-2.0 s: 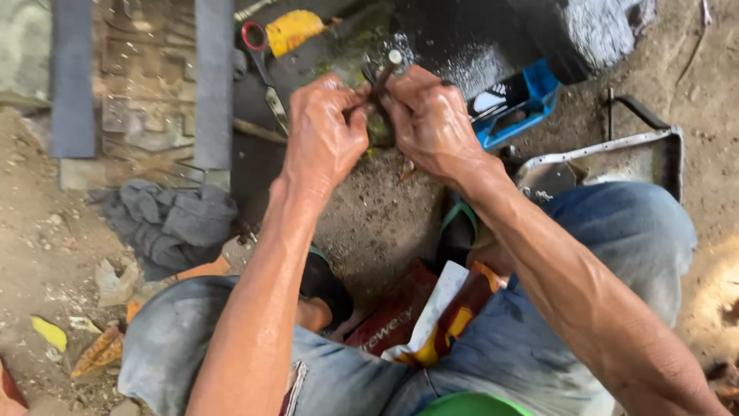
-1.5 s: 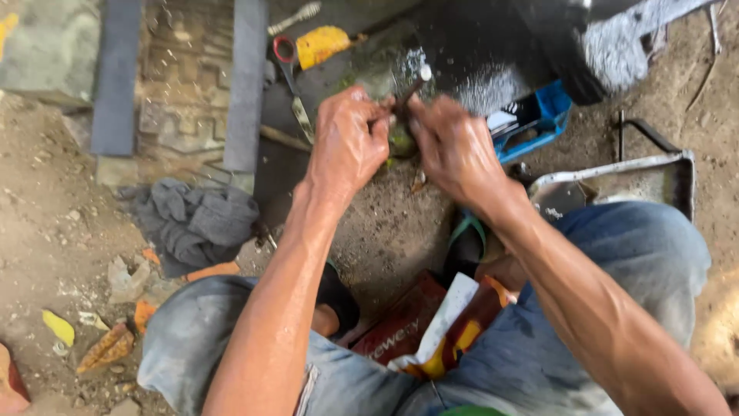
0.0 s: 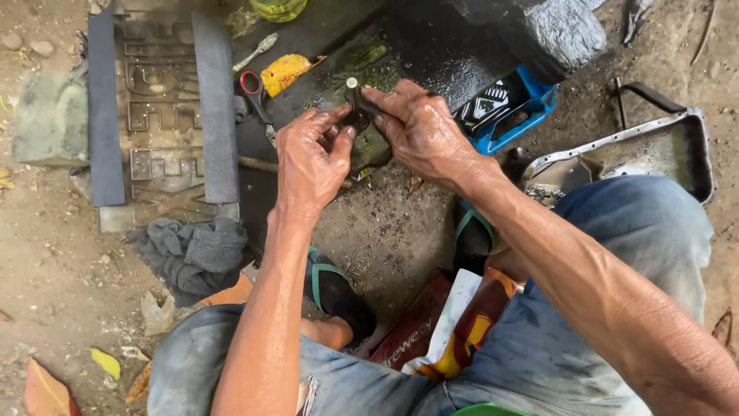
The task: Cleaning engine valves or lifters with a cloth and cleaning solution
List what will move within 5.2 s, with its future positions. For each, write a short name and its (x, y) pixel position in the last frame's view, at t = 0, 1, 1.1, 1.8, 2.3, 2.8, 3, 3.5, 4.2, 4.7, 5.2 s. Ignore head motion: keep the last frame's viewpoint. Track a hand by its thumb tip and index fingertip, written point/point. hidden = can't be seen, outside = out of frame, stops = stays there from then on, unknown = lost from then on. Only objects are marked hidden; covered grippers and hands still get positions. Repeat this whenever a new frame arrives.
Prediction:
dark metal engine valve: (353, 102) (363, 108) (358, 98) (365, 99) (370, 91) (374, 97) (371, 102) (375, 99) (373, 94) (372, 100) (367, 96)
dark folded sandpaper strip: (367, 104) (378, 133) (371, 117) (374, 122) (355, 98) (371, 117) (378, 130) (368, 120) (374, 124) (379, 127) (376, 121)
left hand: (347, 130)/(352, 112) (357, 127)/(362, 121) stops
right hand: (377, 115)/(361, 91) (393, 147)/(376, 123) (387, 137)/(370, 115) (386, 132)/(368, 108) (375, 122)/(364, 108) (380, 127)/(364, 107) (386, 136)/(371, 111) (378, 127)/(360, 106) (387, 129)/(370, 119) stops

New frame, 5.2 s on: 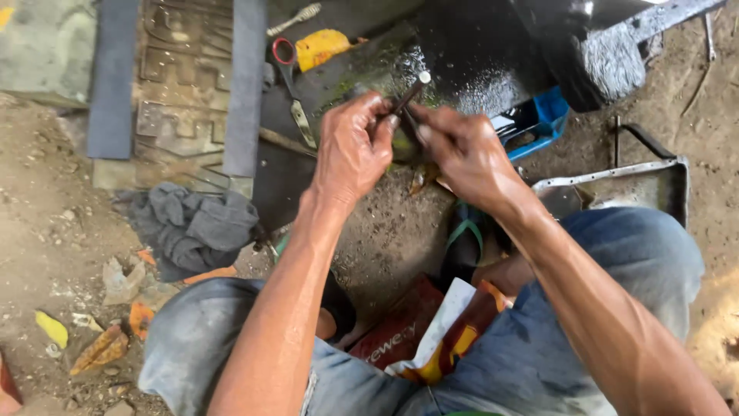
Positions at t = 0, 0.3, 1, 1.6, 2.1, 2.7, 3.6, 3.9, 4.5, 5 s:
dark metal engine valve: (406, 97) (405, 103) (392, 102) (384, 103) (385, 106) (386, 103) (391, 126) (403, 115) (419, 92) (431, 100)
dark folded sandpaper strip: (411, 124) (410, 130) (396, 109) (391, 96) (393, 112) (391, 108) (414, 124) (395, 101) (410, 128) (411, 104)
left hand: (392, 125)/(398, 121) (386, 123)/(397, 122) (390, 129)/(392, 126) (383, 128)/(387, 127) (388, 125)/(392, 126) (392, 126)/(390, 127) (390, 134)/(394, 130) (395, 138)/(398, 132) (394, 126)/(395, 118) (405, 132)/(408, 130)
right hand: (420, 135)/(405, 121) (418, 140)/(410, 135) (410, 132)/(397, 100) (411, 130)/(393, 102) (408, 141)/(396, 115) (401, 135)/(392, 106) (428, 142)/(419, 119) (412, 134)/(404, 121) (420, 151)/(412, 126) (425, 132)/(418, 124)

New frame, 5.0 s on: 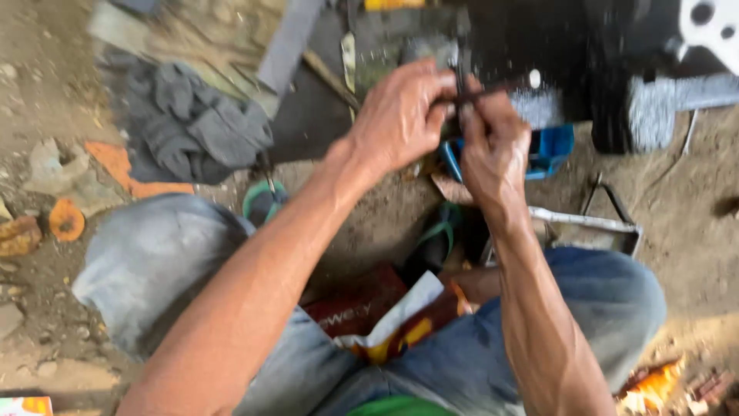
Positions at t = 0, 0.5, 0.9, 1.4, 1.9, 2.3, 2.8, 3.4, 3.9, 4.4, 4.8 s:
dark folded sandpaper strip: (462, 90) (460, 109) (461, 90) (462, 94) (461, 124) (460, 94) (465, 124) (461, 116) (460, 121) (457, 99) (454, 124)
right hand: (465, 123)/(460, 112) (462, 131)/(461, 107) (467, 124)/(464, 97) (464, 128)/(463, 105) (464, 138)/(462, 118) (470, 127)/(466, 111) (472, 148)/(470, 121) (468, 134)/(462, 113) (470, 137)/(465, 110) (459, 122)/(456, 98) (460, 138)/(455, 122)

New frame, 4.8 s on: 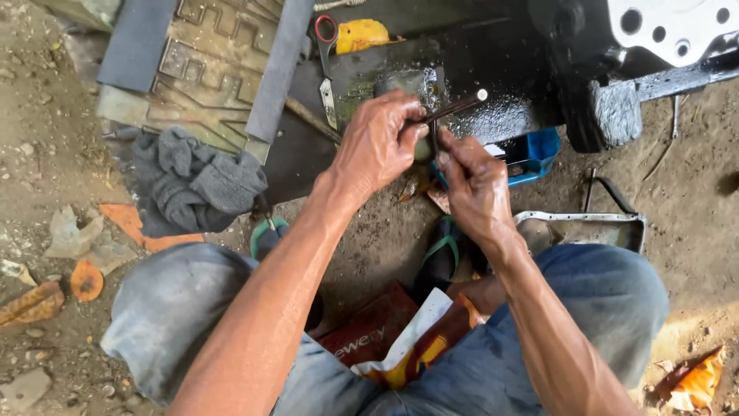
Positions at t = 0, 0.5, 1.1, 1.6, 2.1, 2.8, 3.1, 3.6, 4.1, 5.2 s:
dark metal engine valve: (450, 109) (449, 111) (435, 114) (432, 104) (421, 119) (430, 142) (421, 129) (422, 129) (426, 131) (430, 123)
dark folded sandpaper strip: (435, 136) (435, 130) (434, 139) (426, 91) (442, 133) (438, 153) (428, 139) stops
left hand: (414, 125)/(421, 130) (417, 130)/(420, 129) (420, 126)/(422, 129) (414, 133)/(416, 120) (405, 139)/(414, 124) (411, 148)/(420, 138) (412, 143)/(417, 136) stops
right hand: (443, 149)/(436, 134) (442, 143)/(433, 126) (437, 147)/(430, 143) (443, 117)/(432, 118) (454, 150)/(447, 126) (441, 166)/(441, 142) (434, 158)/(430, 135) (428, 154)/(426, 128) (433, 155)/(421, 138) (434, 154)/(423, 147)

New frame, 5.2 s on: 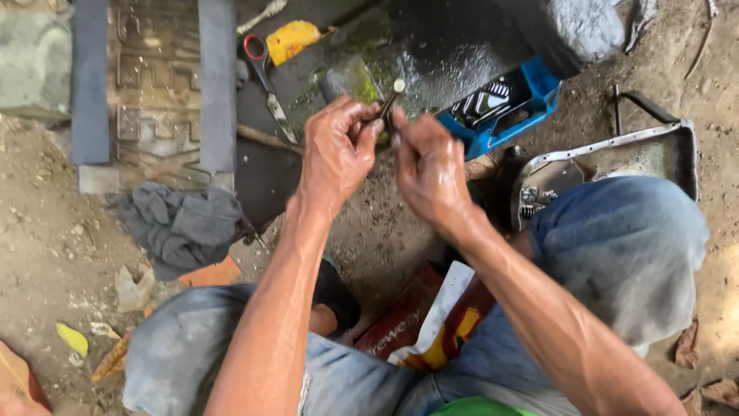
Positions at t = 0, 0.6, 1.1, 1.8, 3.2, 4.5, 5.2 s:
dark metal engine valve: (388, 104) (388, 108) (379, 110) (363, 110) (376, 108) (389, 108) (388, 108)
left hand: (380, 127)/(382, 124) (381, 127)/(385, 121) (379, 130)/(378, 127) (373, 136)/(372, 136) (370, 130)/(370, 121) (377, 136)/(378, 128) (372, 134)/(375, 117)
right hand: (402, 133)/(391, 130) (394, 132)/(385, 106) (389, 145)/(380, 123) (396, 150)/(390, 123) (401, 146)/(388, 121) (410, 140)/(399, 121) (409, 134)/(398, 113)

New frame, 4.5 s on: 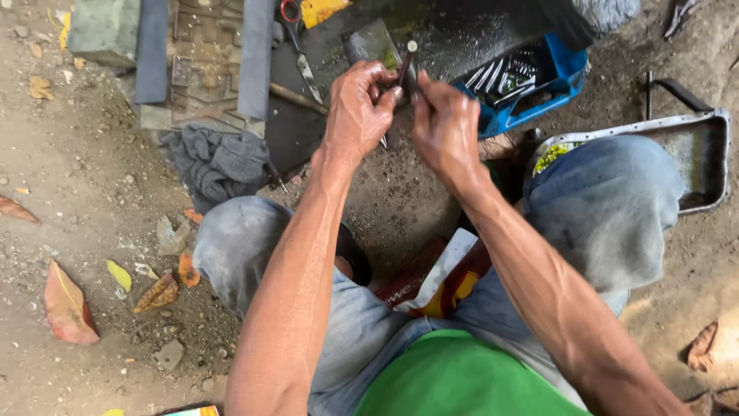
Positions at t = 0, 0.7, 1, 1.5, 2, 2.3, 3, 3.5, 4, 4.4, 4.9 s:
dark metal engine valve: (405, 66) (404, 66) (401, 67) (403, 63) (397, 62) (392, 59) (385, 69) (386, 66) (387, 59) (392, 62) (394, 65)
dark folded sandpaper strip: (413, 81) (412, 75) (410, 79) (411, 69) (405, 70) (402, 60) (403, 84) (402, 80) (400, 70) (404, 76) (403, 82)
right hand: (422, 97)/(414, 77) (422, 90)/(413, 70) (420, 92)/(413, 68) (421, 88)/(414, 68) (415, 89)/(408, 76) (413, 77)/(401, 59) (418, 96)/(405, 81) (416, 96)/(403, 87) (408, 86)/(394, 81) (410, 94)/(399, 85) (410, 88)/(399, 78)

